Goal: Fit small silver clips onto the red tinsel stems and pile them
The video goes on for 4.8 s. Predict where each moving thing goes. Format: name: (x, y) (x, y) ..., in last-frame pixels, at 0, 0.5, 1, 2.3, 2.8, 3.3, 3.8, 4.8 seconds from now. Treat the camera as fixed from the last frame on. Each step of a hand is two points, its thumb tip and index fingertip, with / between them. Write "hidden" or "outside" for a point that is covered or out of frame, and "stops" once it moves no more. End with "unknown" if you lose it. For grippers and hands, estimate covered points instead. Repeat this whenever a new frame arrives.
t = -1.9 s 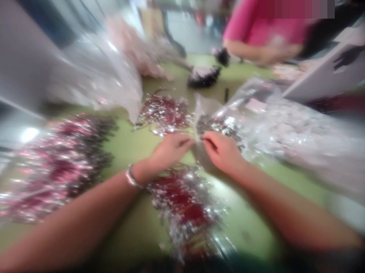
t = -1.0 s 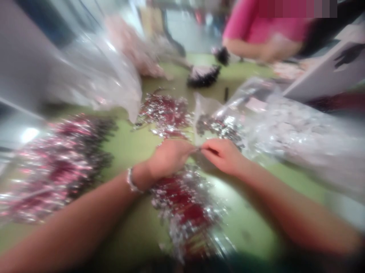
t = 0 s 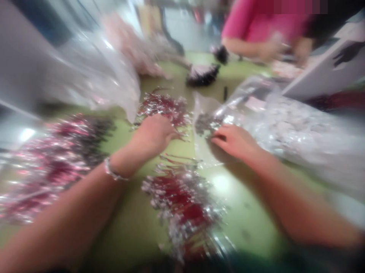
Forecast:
red tinsel stem: hidden (165, 111) (178, 126) (191, 145) (191, 153) hidden hidden hidden
small silver clip: hidden (210, 132) (203, 132) (199, 144) (199, 152) hidden hidden hidden
red tinsel stem: hidden hidden hidden hidden hidden (184, 161) (189, 142) hidden
left hand: (179, 133)/(176, 138) (167, 114)/(170, 118) (180, 127)/(182, 129) (198, 148)/(193, 153) (196, 152)/(195, 157) (188, 158)/(174, 166) (191, 143)/(187, 153) (180, 137)/(179, 141)
right hand: (214, 138)/(214, 140) (213, 134)/(211, 137) (207, 139)/(200, 133) (201, 144)/(204, 151) (197, 151)/(203, 160) (211, 135)/(210, 138) (203, 142)/(200, 144) (215, 133)/(218, 143)

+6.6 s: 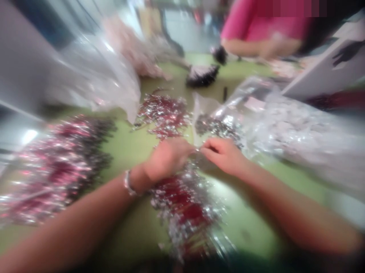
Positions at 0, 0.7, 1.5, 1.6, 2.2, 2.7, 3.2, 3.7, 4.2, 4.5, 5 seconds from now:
red tinsel stem: hidden (174, 135) (187, 146) (186, 147) (188, 145) (186, 153) (178, 160) (178, 160) (178, 160) hidden hidden
small silver clip: hidden hidden (203, 140) (197, 146) (197, 143) (194, 151) hidden hidden hidden hidden hidden
red tinsel stem: hidden hidden hidden hidden hidden hidden hidden (169, 116) (181, 131) (188, 141) (192, 149)
small silver clip: hidden hidden hidden hidden hidden hidden hidden (211, 133) (202, 138) (202, 137) (200, 148)
left hand: (193, 153)/(195, 155) (174, 134)/(173, 139) (183, 154)/(180, 155) (186, 152)/(183, 155) (192, 145)/(187, 156) (188, 145)/(183, 146) (176, 135)/(174, 142) (169, 118)/(172, 121) unknown
right hand: (201, 150)/(204, 157) (207, 142)/(208, 146) (206, 143)/(203, 145) (204, 147)/(201, 149) (203, 145)/(198, 148) (196, 158)/(195, 164) (216, 139)/(215, 141) (213, 137)/(211, 138) (207, 142)/(200, 141) (207, 140)/(202, 140) (203, 150)/(206, 158)

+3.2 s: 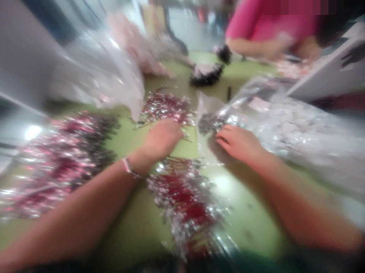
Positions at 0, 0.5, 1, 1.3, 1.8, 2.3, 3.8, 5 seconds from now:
red tinsel stem: hidden (174, 114) (185, 130) (192, 140) (195, 148) (184, 157) (182, 158) hidden
small silver clip: hidden (215, 132) (206, 137) (206, 136) (204, 147) (197, 154) hidden hidden
small silver clip: hidden hidden hidden hidden hidden hidden (216, 131) (203, 148)
left hand: (180, 134)/(177, 140) (173, 116)/(176, 119) unknown
right hand: (219, 139)/(218, 141) (217, 136)/(214, 137) (210, 141)/(204, 140) (211, 139)/(207, 139) (207, 150)/(210, 158) (201, 152)/(202, 160) (217, 136)/(213, 138) (205, 149)/(205, 157)

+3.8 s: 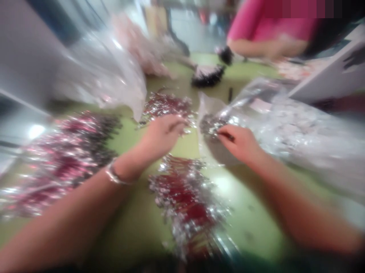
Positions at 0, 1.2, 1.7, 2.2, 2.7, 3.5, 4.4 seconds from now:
red tinsel stem: hidden (197, 149) (184, 160) hidden hidden hidden hidden
small silver clip: (217, 132) (205, 148) hidden hidden hidden hidden hidden
red tinsel stem: hidden hidden hidden (170, 115) (173, 113) (198, 148) hidden
small silver clip: hidden hidden hidden (215, 142) (212, 137) (207, 147) hidden
right hand: (218, 137)/(214, 139) (206, 150)/(207, 158) (222, 137)/(225, 145) (217, 144)/(219, 150) (216, 139)/(211, 142) (210, 149)/(211, 155) (216, 140)/(215, 142)

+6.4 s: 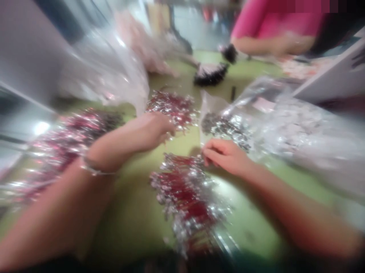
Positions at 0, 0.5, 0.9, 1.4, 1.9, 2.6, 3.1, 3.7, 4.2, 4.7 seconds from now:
red tinsel stem: hidden (173, 139) (200, 145) (193, 137) (196, 140) (185, 162) (188, 154) stops
small silver clip: hidden hidden (217, 133) (210, 139) (206, 139) (200, 161) (203, 161) stops
left hand: (173, 134)/(176, 139) (168, 138)/(169, 142) (194, 153)/(197, 158) (195, 141)/(197, 145) (201, 143)/(194, 154) (188, 132)/(189, 133) (187, 133)/(185, 135) (186, 124)/(188, 125) (183, 126)/(183, 126) (181, 121)/(181, 125)
right hand: (204, 152)/(206, 162) (220, 135)/(219, 139) (218, 136)/(216, 138) (213, 141)/(210, 143) (212, 140)/(208, 142) (205, 164)/(204, 170) (225, 130)/(223, 133) (222, 135)/(220, 137) (222, 138)/(215, 135) (220, 140)/(212, 141)

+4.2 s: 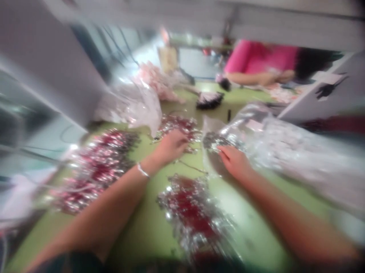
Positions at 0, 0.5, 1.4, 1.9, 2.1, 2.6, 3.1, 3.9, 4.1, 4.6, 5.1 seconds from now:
red tinsel stem: (186, 142) (185, 141) (201, 164) hidden hidden hidden hidden hidden hidden hidden hidden
small silver clip: (219, 149) (215, 151) (208, 164) hidden hidden hidden hidden hidden hidden hidden hidden
red tinsel stem: hidden hidden hidden hidden hidden (190, 142) (199, 159) (201, 165) (201, 166) (189, 175) (189, 175)
small silver clip: hidden hidden hidden hidden hidden (217, 150) (206, 161) (208, 164) (207, 166) hidden hidden
left hand: (188, 144)/(188, 144) (187, 140)/(187, 143) (202, 165)/(201, 168) (197, 178)/(192, 185) (188, 151)/(188, 155) (190, 144)/(191, 147) (203, 160)/(200, 167) (198, 170)/(199, 173) (202, 169)/(199, 173) (191, 151)/(192, 156) (189, 137)/(186, 137)
right hand: (221, 153)/(215, 151) (219, 155)/(212, 156) (211, 165)/(209, 169) (219, 152)/(218, 154) (218, 154)/(218, 154) (218, 152)/(215, 154) (209, 164)/(208, 168) (212, 166)/(210, 171) (210, 167)/(211, 174) (222, 149)/(222, 155) (217, 152)/(215, 155)

